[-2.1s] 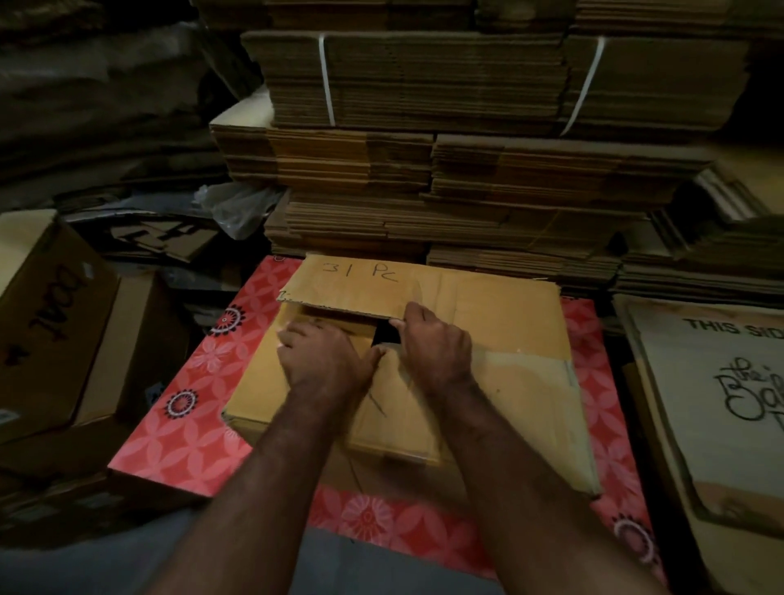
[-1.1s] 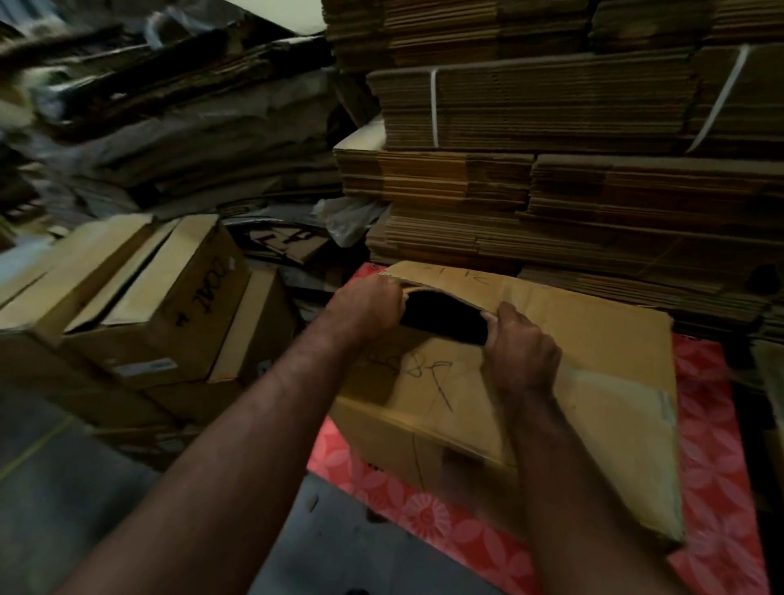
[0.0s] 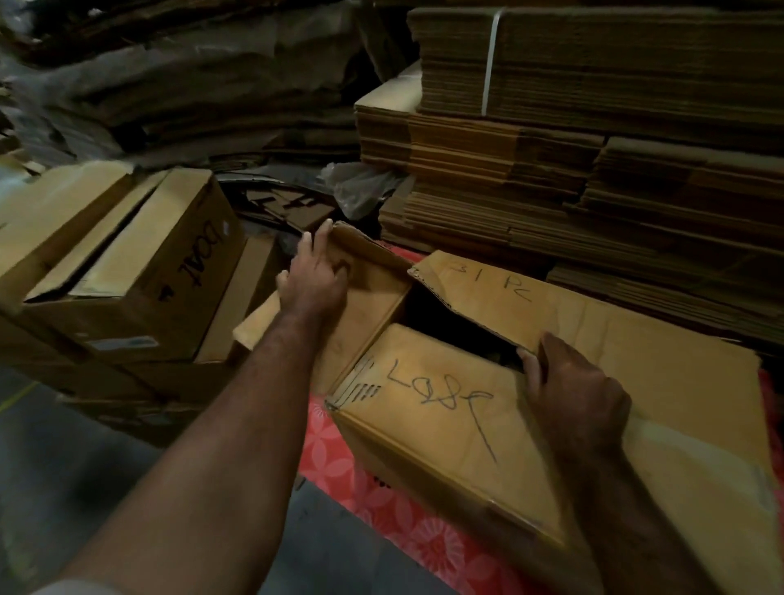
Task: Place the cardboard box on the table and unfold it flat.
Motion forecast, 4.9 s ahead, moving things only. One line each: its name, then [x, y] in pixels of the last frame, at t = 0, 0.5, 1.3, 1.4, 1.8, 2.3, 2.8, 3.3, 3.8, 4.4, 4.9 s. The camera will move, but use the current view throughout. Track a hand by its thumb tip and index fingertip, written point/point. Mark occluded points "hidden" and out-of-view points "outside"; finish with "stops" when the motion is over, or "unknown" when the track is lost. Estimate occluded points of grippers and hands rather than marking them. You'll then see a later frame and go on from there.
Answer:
large cardboard box with handwriting: [545, 423] [550, 419] [433, 435] [448, 434] [435, 434] [444, 423] [481, 432] [490, 405] [494, 411] [475, 432] [447, 468]
left hand: [353, 257]/[330, 217] [369, 297]/[359, 293] [366, 449]/[392, 410] [368, 460]/[366, 428] [355, 426]/[332, 398] [473, 430]/[465, 402] [475, 416]/[474, 352] [474, 407]/[471, 338] [477, 396]/[472, 348] [445, 447]/[433, 406] [283, 481]/[295, 431]
right hand: [529, 356]/[549, 348] [513, 374]/[535, 359] [417, 558]/[477, 469] [418, 544]/[475, 477] [409, 424]/[477, 413] [676, 582]/[706, 569] [504, 441]/[543, 397] [558, 325]/[612, 249] [565, 296]/[581, 291] [458, 524]/[528, 469] outside

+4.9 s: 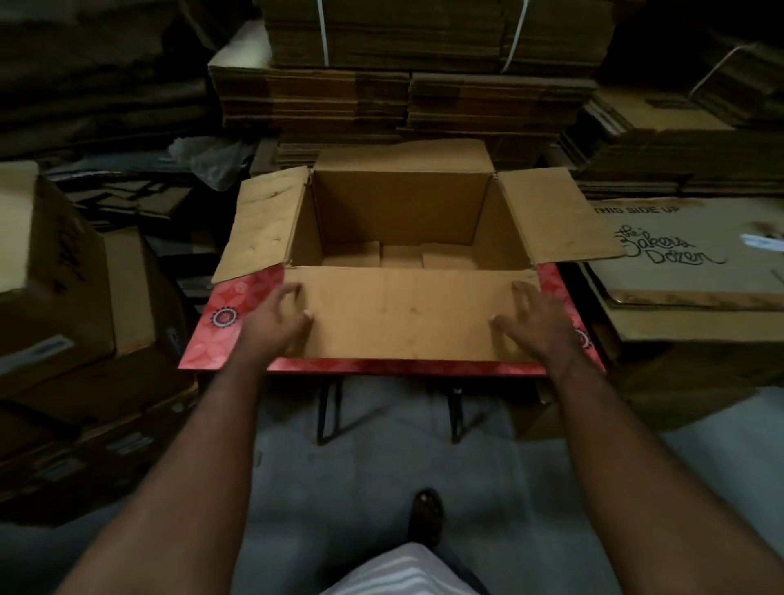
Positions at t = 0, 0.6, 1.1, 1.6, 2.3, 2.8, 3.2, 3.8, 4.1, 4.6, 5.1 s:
large cardboard box with handwriting: [408, 252] [414, 238] [414, 226] [425, 213] [418, 225] [412, 233] [404, 233] [415, 227] [415, 228] [405, 245] [433, 237]
left hand: [311, 311]/[301, 287] [318, 272]/[279, 259] [332, 269]/[295, 252] [342, 194]/[304, 160] [348, 167]/[323, 152] [329, 228]/[296, 196] [324, 156]/[302, 141] [407, 191]/[398, 161] [411, 192]/[400, 161] [396, 205]/[381, 165] [389, 220]/[402, 163]
right hand: [487, 316]/[518, 289] [501, 285]/[517, 267] [487, 281]/[524, 269] [492, 214]/[544, 165] [484, 177]/[511, 160] [432, 313]/[444, 223] [445, 224]/[453, 195] [434, 181]/[447, 155] [445, 222]/[470, 156] [558, 262]/[573, 255] [432, 169]/[442, 143]

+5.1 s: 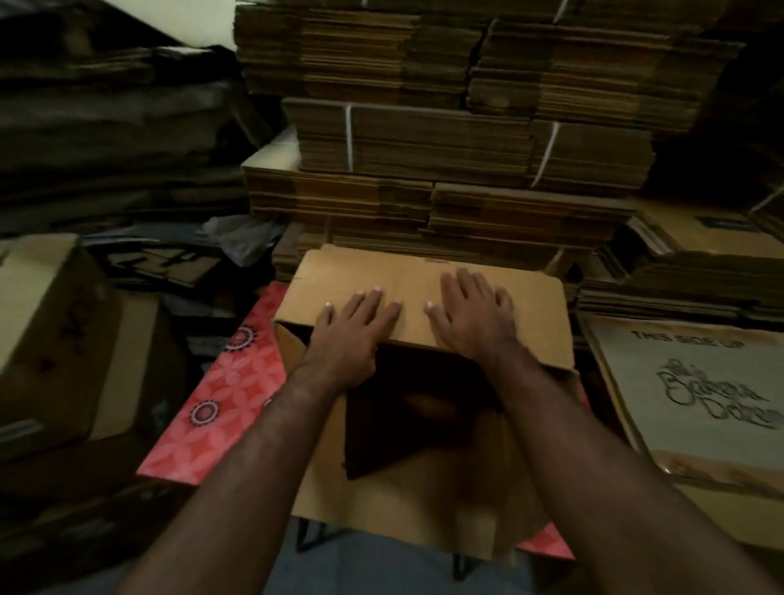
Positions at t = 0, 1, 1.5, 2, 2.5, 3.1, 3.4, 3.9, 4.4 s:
large cardboard box with handwriting: [423, 380] [357, 381] [317, 356] [333, 370] [367, 372] [397, 337] [440, 270] [762, 286] outside
left hand: [373, 355]/[394, 295] [202, 412]/[198, 428] [202, 411]/[207, 428] [187, 425]/[214, 431] [260, 423]/[266, 435] [290, 341]/[283, 331] [302, 277]/[291, 262] [541, 279]/[527, 272] [774, 369]/[727, 349]
right hand: [428, 303]/[444, 273] [320, 408]/[333, 377] [331, 398]/[341, 388] [388, 473]/[415, 475] [450, 478]/[453, 483] [474, 365]/[484, 358] [572, 304]/[585, 300] outside outside

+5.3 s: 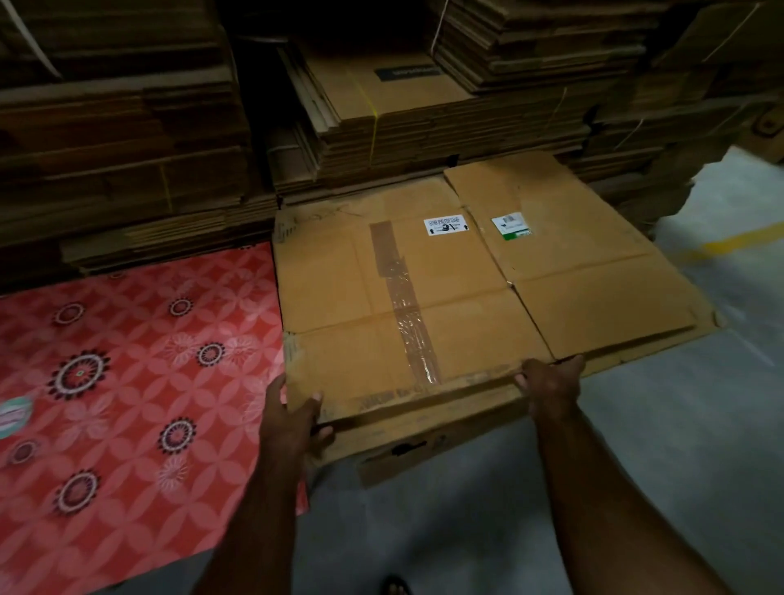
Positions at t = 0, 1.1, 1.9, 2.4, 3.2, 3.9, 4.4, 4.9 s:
large cardboard box with handwriting: [472, 282] [451, 263] stops
left hand: [319, 395]/[292, 375] [195, 410]/[189, 383] outside unknown
right hand: [520, 368]/[567, 356] [271, 372]/[307, 329] outside unknown

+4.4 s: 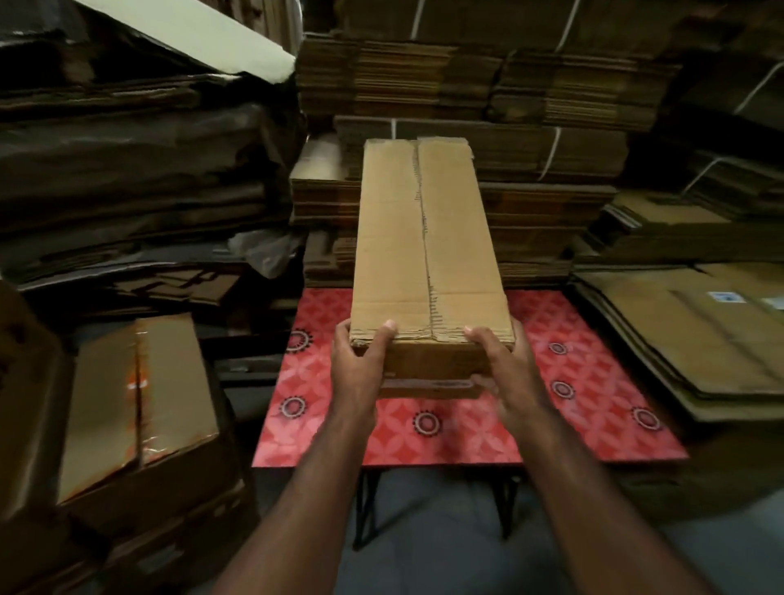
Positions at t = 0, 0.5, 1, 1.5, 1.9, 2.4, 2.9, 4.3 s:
narrow boAt cardboard box: [426, 258] [498, 333] [505, 327] [506, 323] [513, 324] [497, 330] [504, 335] [485, 328]
left hand: [394, 321]/[368, 314] [493, 377]/[466, 367] [499, 369]/[473, 357] [496, 371]/[477, 359] [460, 408]/[457, 384] [473, 422]/[458, 384] [498, 424]/[479, 393] [482, 447]/[472, 432]
right hand: [469, 329]/[489, 311] [552, 379]/[558, 363] [554, 379]/[563, 361] [558, 372]/[563, 355] [491, 390]/[498, 347] [501, 408]/[500, 353] [565, 433]/[576, 397] [522, 393]/[498, 357]

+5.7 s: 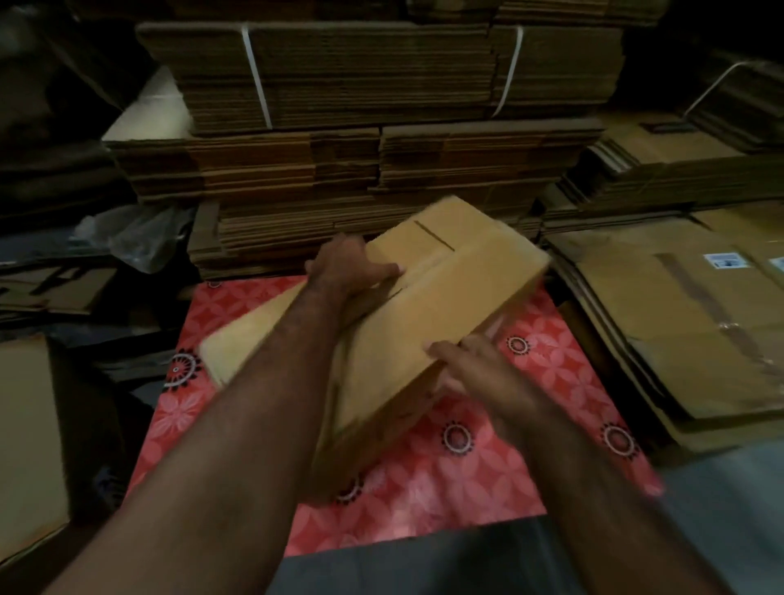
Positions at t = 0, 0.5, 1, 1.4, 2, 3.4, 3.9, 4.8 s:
narrow boAt cardboard box: [386, 331] [392, 358] [392, 363] [404, 352] [434, 344] [390, 373] [396, 381] [400, 392]
left hand: [404, 267]/[364, 259] [399, 311]/[379, 276] [336, 366]/[253, 329] [333, 363]/[242, 332] [313, 329]/[303, 332] [266, 305]/[272, 309] [356, 437]/[353, 403] [376, 377]/[333, 327]
right hand: [422, 341]/[434, 339] [424, 388]/[443, 362] [377, 368]/[393, 352] [360, 331]/[370, 318] [378, 304]/[389, 304] [374, 312]/[395, 322] [395, 439]/[409, 396] [568, 359]/[570, 337]

